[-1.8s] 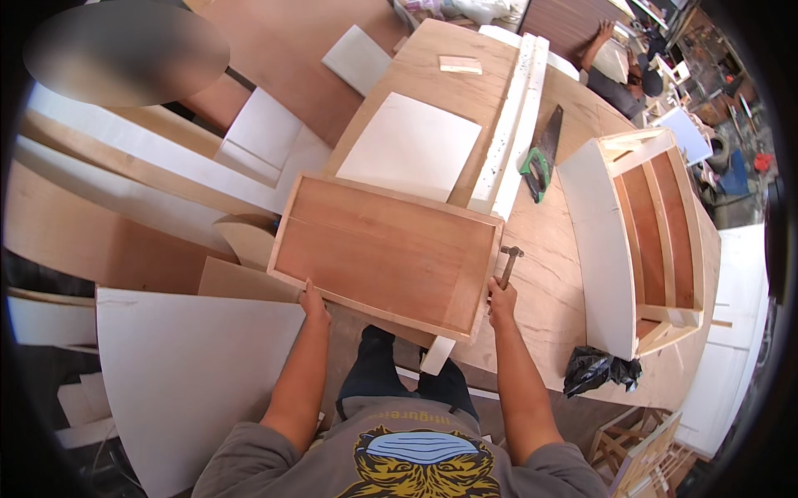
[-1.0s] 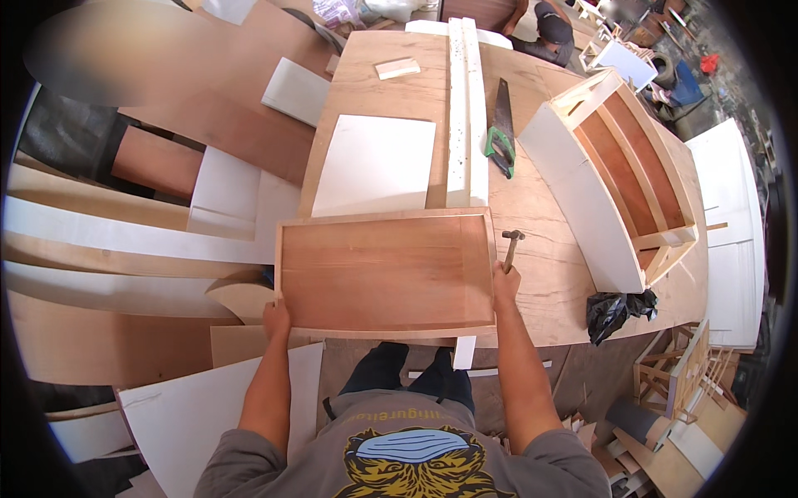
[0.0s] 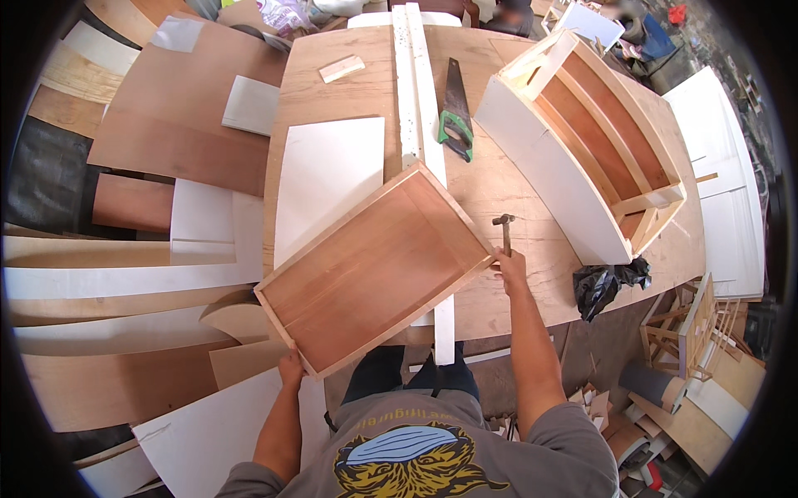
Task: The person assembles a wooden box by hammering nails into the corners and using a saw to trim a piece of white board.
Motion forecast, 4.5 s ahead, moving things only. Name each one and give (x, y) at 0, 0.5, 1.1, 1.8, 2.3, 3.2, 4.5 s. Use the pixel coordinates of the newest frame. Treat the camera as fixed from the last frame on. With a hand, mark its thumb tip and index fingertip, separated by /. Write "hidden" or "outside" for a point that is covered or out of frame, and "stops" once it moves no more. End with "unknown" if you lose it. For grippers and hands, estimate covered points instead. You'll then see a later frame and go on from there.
wood-framed plywood panel: (374, 270) (376, 266) (352, 271) (358, 268) (358, 268) hidden hidden
hammer: (506, 238) (501, 208) (462, 206) (475, 212) (472, 211) (467, 205) (463, 211)
left hand: (293, 344)/(302, 359) (309, 355)/(324, 368) (298, 372)/(303, 383) (448, 232)/(415, 208) (449, 233)/(418, 207) unknown
right hand: (497, 247)/(496, 252) (486, 215)/(485, 213) (450, 223)/(451, 216) (480, 222)/(478, 218) (481, 219)/(478, 212) (476, 209)/(472, 204) (472, 221)/(468, 209)

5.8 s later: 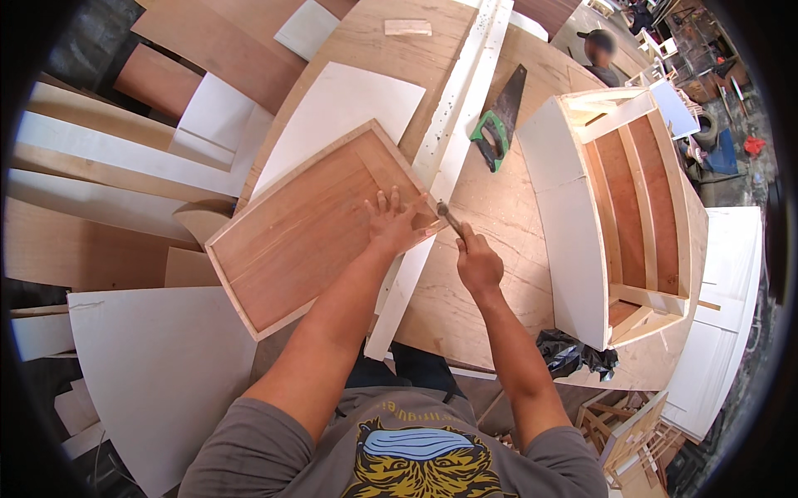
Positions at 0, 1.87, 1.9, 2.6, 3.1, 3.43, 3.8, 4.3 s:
hammer: (455, 225) (448, 209) (449, 211) (445, 210) (454, 216) (446, 222) (442, 218) (443, 212)
right hand: (457, 244)/(463, 226) (448, 220)/(452, 215) (450, 222)/(454, 214) (447, 225)/(454, 210) (456, 228)/(459, 217) (451, 234)/(452, 224) (447, 227)/(448, 216) (448, 225)/(451, 212)

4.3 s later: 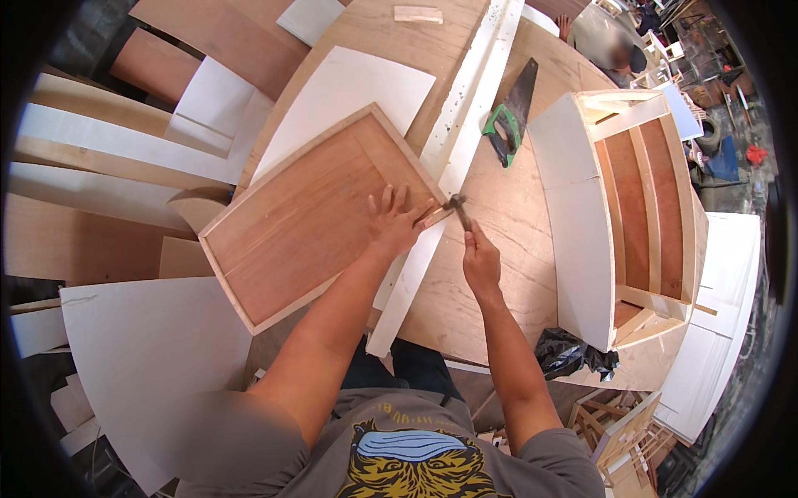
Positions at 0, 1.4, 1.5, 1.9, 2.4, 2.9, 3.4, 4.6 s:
wood-framed plywood panel: (324, 218) (321, 217) (320, 214) (319, 214) (315, 212) (328, 214) (327, 209) (272, 185)
hammer: (464, 219) (453, 225) (455, 221) (453, 222) (458, 198) (483, 216) (486, 236) (486, 236)
white rectangular board: (347, 98) (347, 98) (347, 98) (347, 98) (347, 98) (347, 98) (347, 98) (311, 118)
left hand: (426, 222)/(429, 201) (423, 221)/(424, 200) (423, 219)/(425, 197) (420, 217)/(422, 196) (375, 256)/(370, 245) (386, 263)/(385, 245) (299, 232)/(283, 216) (207, 194)/(202, 211)
right hand: (469, 232)/(472, 217) (456, 240)/(463, 218) (454, 240)/(461, 219) (453, 235)/(463, 216) (445, 203)/(450, 210) (481, 230)/(489, 221) (442, 237)/(453, 233) (372, 187)/(395, 192)

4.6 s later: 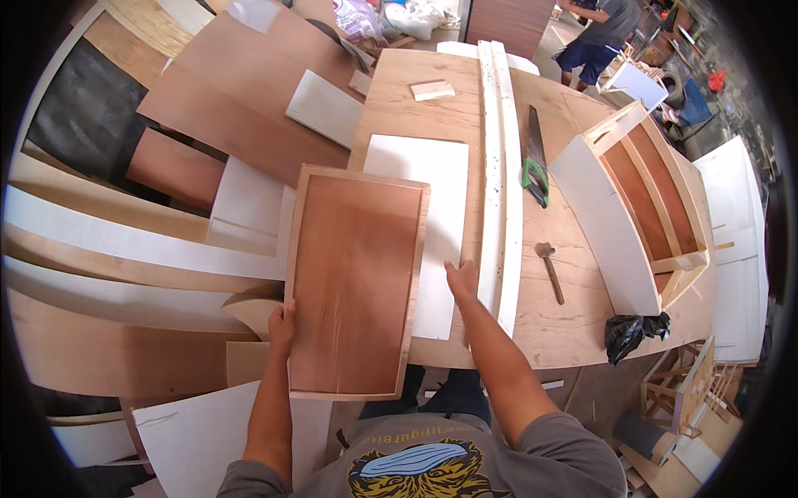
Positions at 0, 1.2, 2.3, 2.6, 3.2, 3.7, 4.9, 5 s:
wood-framed plywood panel: (357, 281) (333, 301) (404, 268) (412, 262) (372, 234) (384, 236) (342, 238) (362, 242)
white rectangular board: (435, 224) (407, 227) (567, 272) (517, 273) (411, 258) (436, 256) (472, 242) (472, 240)
left hand: (293, 302)/(291, 319) (278, 323)/(284, 339) (354, 274)/(355, 286) (355, 268)/(356, 276) (368, 277)/(368, 297) (363, 272)/(367, 282) (262, 219)/(258, 239) (282, 217)/(277, 237)
right hand: (446, 261)/(463, 259) (433, 258)/(459, 261) (613, 287)/(616, 281) (571, 287)/(574, 281) (490, 280)/(494, 275) (507, 286)/(511, 281) (511, 274)/(515, 270) (501, 273)/(507, 268)

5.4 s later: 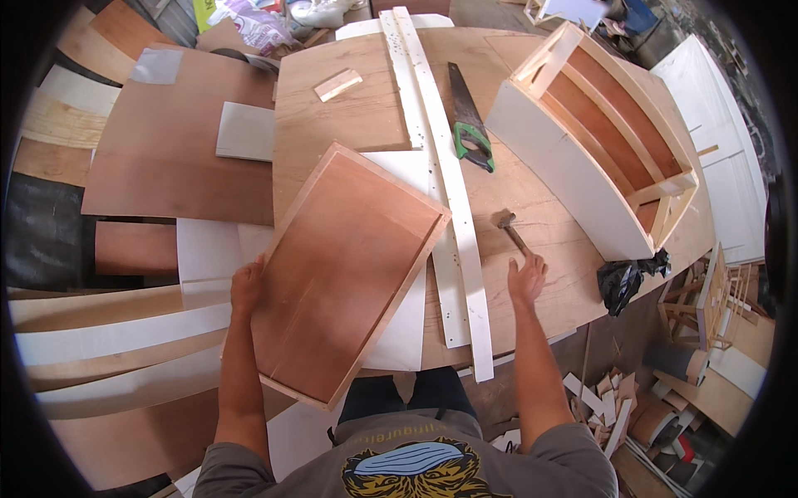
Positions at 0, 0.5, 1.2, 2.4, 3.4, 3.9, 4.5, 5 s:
wood-framed plywood panel: (345, 276) (383, 298) (380, 274) (379, 275) (380, 274) (380, 273) hidden hidden
hammer: (516, 238) (521, 242) (518, 252) (503, 213) (493, 210) (492, 215) stops
left hand: (258, 256)/(259, 273) (336, 238)/(322, 250) (346, 209)/(327, 219) (499, 258)/(481, 233) (499, 265)/(477, 235) (498, 266)/(476, 235) unknown
right hand: (511, 261)/(523, 249) (530, 267)/(537, 261) (523, 269)/(525, 270) (515, 227)/(514, 216) (508, 221)/(503, 206) (505, 230)/(501, 213) stops

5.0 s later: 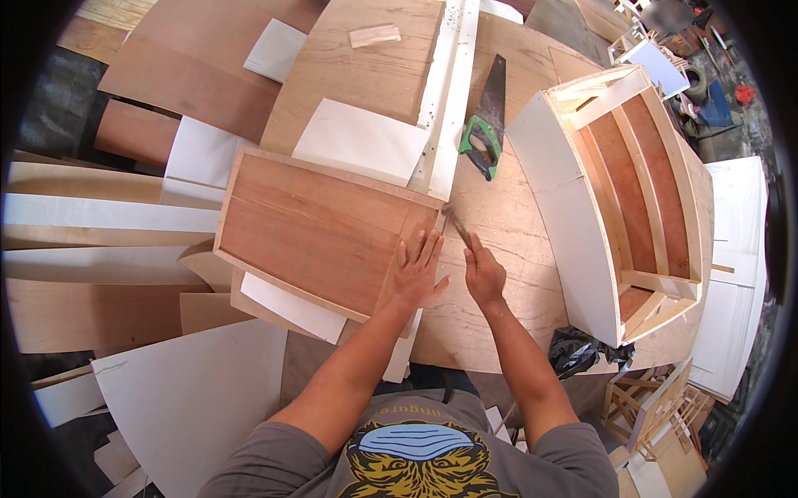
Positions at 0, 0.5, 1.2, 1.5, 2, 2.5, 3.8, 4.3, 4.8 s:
hammer: (460, 230) (475, 231) (452, 243) (440, 259) (451, 246) (432, 228) (434, 218) (438, 218) (445, 219)
right hand: (467, 250)/(471, 231) (474, 249)/(472, 241) (444, 263)/(445, 253) (425, 273)/(435, 274) (436, 258)/(447, 259) (420, 245)/(432, 238) (434, 239)/(442, 228) (438, 238)/(445, 226) (439, 241)/(449, 229)

